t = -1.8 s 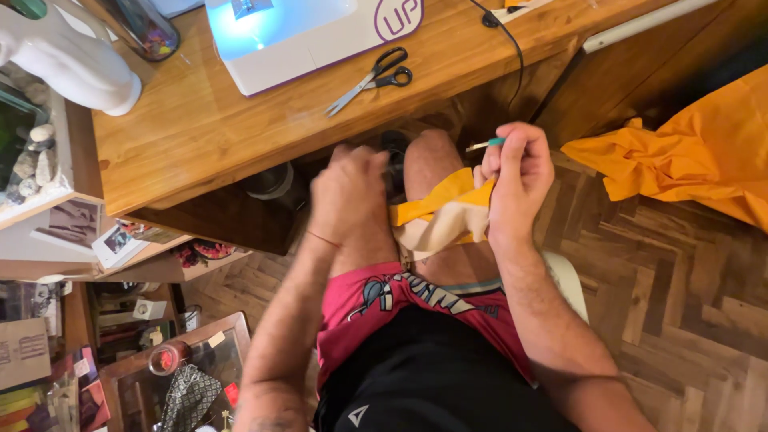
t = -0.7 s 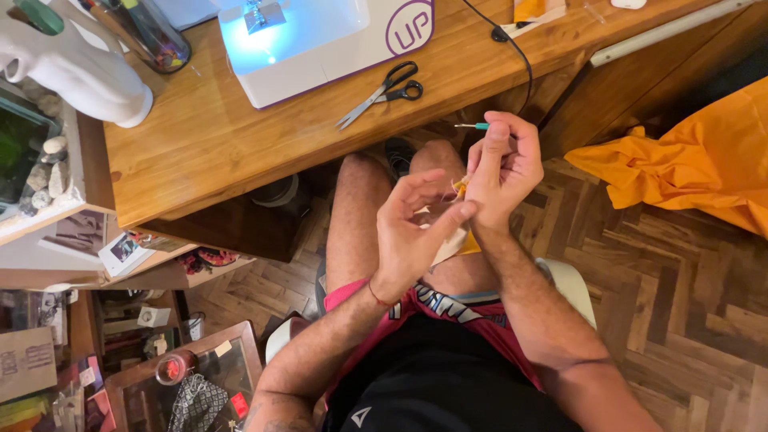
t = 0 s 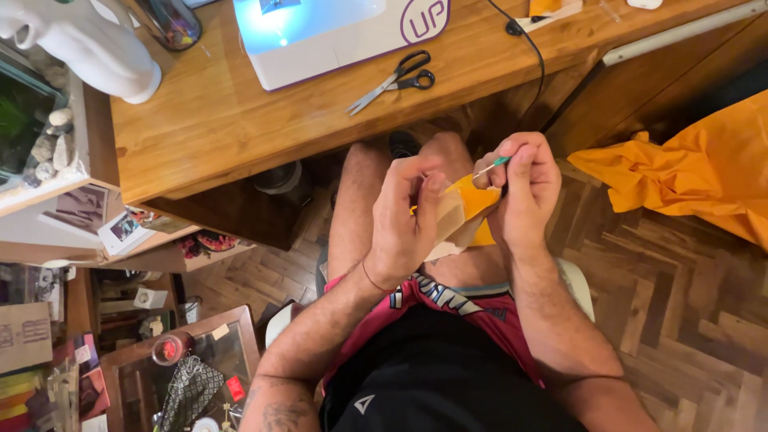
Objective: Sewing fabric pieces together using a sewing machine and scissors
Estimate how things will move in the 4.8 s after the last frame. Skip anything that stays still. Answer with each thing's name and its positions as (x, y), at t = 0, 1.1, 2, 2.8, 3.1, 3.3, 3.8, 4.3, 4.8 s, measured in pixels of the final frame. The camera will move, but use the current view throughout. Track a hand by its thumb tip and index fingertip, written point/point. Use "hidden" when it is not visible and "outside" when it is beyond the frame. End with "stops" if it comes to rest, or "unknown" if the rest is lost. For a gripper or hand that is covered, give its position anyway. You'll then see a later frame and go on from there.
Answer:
teal-handled seam ripper: (497, 163) (489, 166) (471, 150) (465, 171) (464, 165) (483, 127) (444, 121) (520, 67) (570, 31)
beige and yellow striped fabric strip: (462, 214) (450, 220) (445, 215) (449, 217) (444, 212) (444, 207) (434, 201) (432, 186) (420, 191)
left hand: (434, 177)/(438, 161) (374, 163)/(365, 173) (445, 178)/(441, 173) (439, 176)/(436, 175) (427, 169)/(424, 168) (381, 168)/(380, 156) (422, 176)/(417, 150) (399, 151)/(400, 160) (371, 158)/(380, 166)
right hand: (526, 148)/(501, 154) (513, 157)/(493, 159) (498, 130)/(476, 138) (486, 158)/(473, 164) (481, 144)/(464, 157) (509, 107)/(490, 121) (466, 88)/(448, 106) (597, 27)/(602, 26) (499, 163)/(505, 172)

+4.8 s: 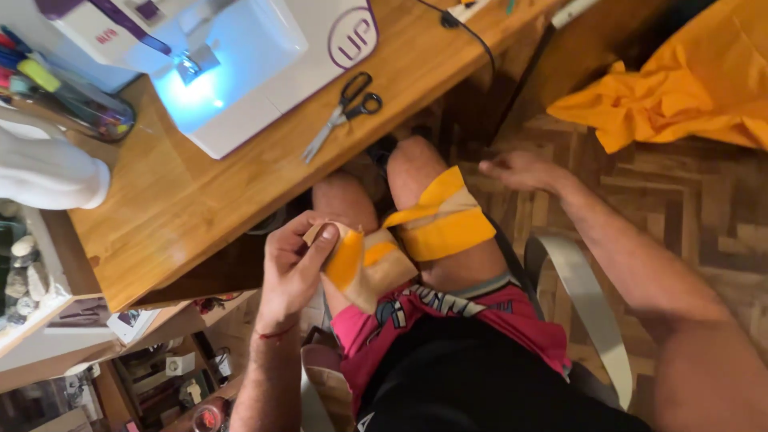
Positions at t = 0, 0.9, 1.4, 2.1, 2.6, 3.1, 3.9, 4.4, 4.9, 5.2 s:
beige and yellow striped fabric strip: (396, 240) (448, 226) (436, 215) (418, 197) (410, 198) (413, 209) (414, 231) (425, 252) (437, 298) (438, 313)
left hand: (335, 222)/(347, 225) (464, 190)/(448, 196) (428, 184)/(409, 166) (382, 178)/(374, 166) (359, 204)/(359, 182) (364, 226)/(364, 219) (353, 248)/(364, 245) (367, 290)/(373, 285) (438, 402)/(437, 388) (506, 402)/(507, 390)
right hand: (476, 160)/(485, 162) (479, 199)/(473, 176) (473, 183)/(473, 155) (425, 192)/(430, 154) (426, 188)/(430, 175) (436, 205)/(441, 200) (441, 289)/(444, 294) (481, 287)/(483, 286) (502, 265)/(487, 256) (465, 292)/(466, 260)

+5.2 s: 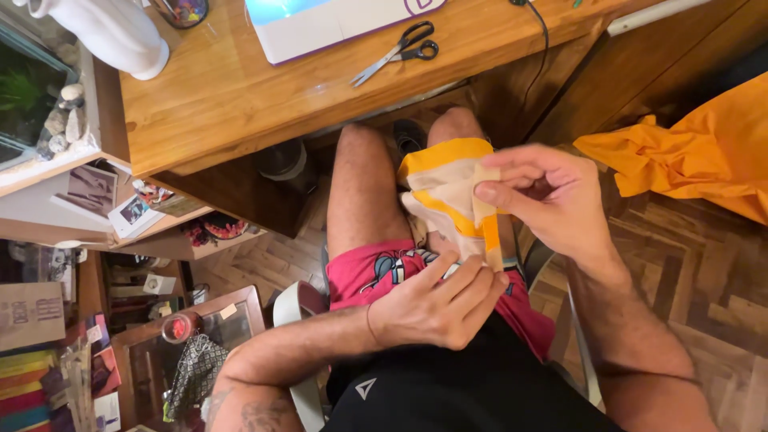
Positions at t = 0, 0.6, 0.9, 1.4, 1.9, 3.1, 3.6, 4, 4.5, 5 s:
beige and yellow striped fabric strip: (454, 200) (473, 200) (472, 193) (475, 178) (479, 178) (440, 136) (457, 142) (461, 145) (480, 152) (485, 150)
left hand: (498, 285)/(500, 276) (496, 174)/(503, 160) (493, 149)/(494, 136) (456, 113)/(456, 106) (462, 121)/(451, 102) (380, 71)/(364, 77) (383, 76)/(372, 75) (393, 87)/(371, 85) (457, 93)/(428, 100) (468, 92)/(442, 94)
right hand: (482, 193)/(490, 163) (496, 178)/(530, 154) (483, 194)/(503, 148) (499, 180)/(502, 158) (521, 169)/(523, 158) (482, 68)/(472, 75) (493, 83)/(482, 98) (502, 98)/(490, 112) (533, 101)/(481, 92) (479, 129)/(482, 118)

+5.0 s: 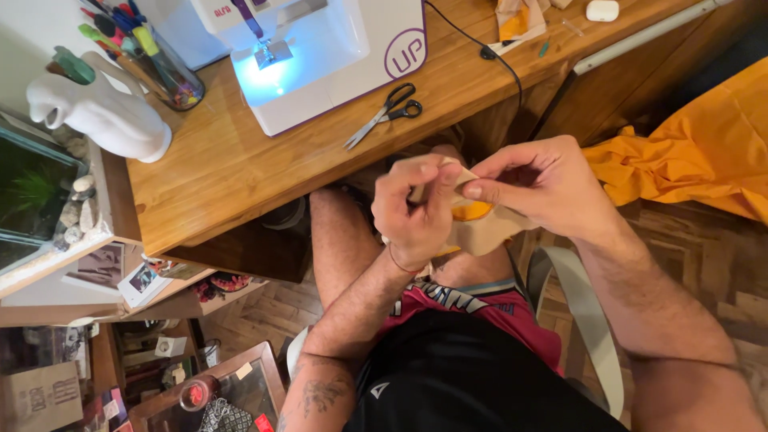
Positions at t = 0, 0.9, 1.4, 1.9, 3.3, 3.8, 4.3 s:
beige and yellow striped fabric strip: (478, 216) (472, 169) (486, 155) (240, 136) (178, 138) (191, 144) (185, 143)
left hand: (456, 169)/(432, 173) (445, 262)/(443, 232) (431, 213)/(409, 191) outside/(11, 54) (234, 78)/(234, 82) (241, 75)/(239, 77) (264, 71)/(254, 72)
right hand: (469, 195)/(470, 185) (496, 52)/(495, 58) unknown

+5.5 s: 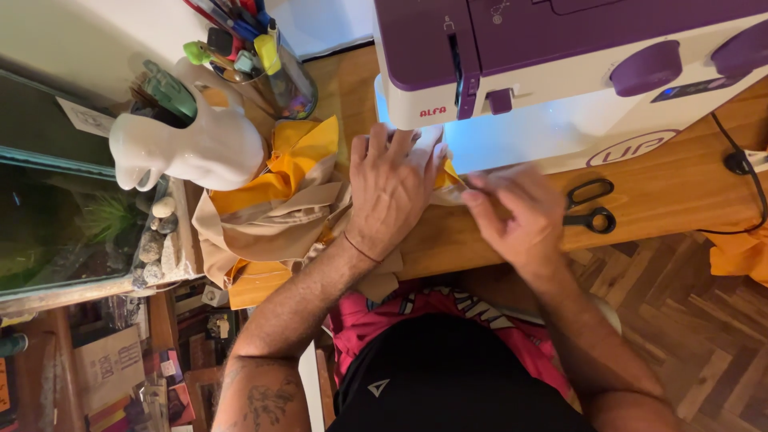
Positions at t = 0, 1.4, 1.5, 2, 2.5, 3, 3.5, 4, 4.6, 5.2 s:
beige and yellow striped fabric strip: (306, 214) (298, 202) (299, 200) (296, 198) (298, 193) (293, 195) (295, 203) (296, 209) (301, 213) (298, 216)
left hand: (444, 147)/(425, 145) (431, 156)/(425, 140) (432, 157)/(424, 143) (428, 154)/(422, 144) (433, 150)/(412, 150) (427, 155)/(406, 156) (433, 159)/(414, 152) (425, 158)/(431, 138) (445, 163)/(429, 140) (443, 164)/(431, 139)
right hand: (469, 191)/(475, 183) (450, 169)/(456, 152) (452, 169)/(458, 153) (454, 160)/(455, 145) (454, 157)/(453, 149) (489, 122)/(486, 114) (488, 127)/(493, 125) (462, 207)/(461, 206) (458, 214)/(447, 214) (441, 191)/(444, 188)

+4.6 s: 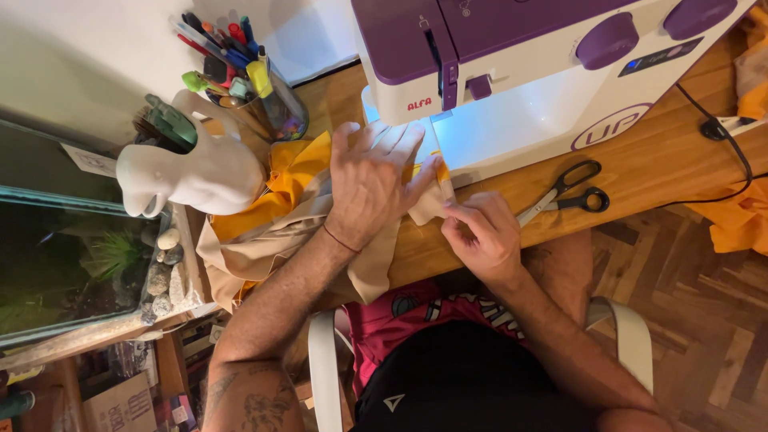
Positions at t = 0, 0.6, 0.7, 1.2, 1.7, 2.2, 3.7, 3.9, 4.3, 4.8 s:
left hand: (435, 157)/(418, 138) (434, 159)/(419, 138) (434, 158)/(420, 134) (434, 162)/(419, 137) (432, 156)/(415, 133) (437, 152)/(415, 130) (446, 151)/(426, 114) (445, 150)/(426, 118) (444, 149)/(429, 120) (443, 146)/(422, 130)
right hand: (454, 207)/(444, 207) (435, 187)/(438, 185) (443, 194)/(444, 185) (448, 211)/(454, 188) (456, 204)/(470, 188) (463, 205)/(476, 192) (524, 131)/(480, 94) (523, 131)/(482, 93) (472, 170)/(474, 158) (436, 200)/(445, 172)

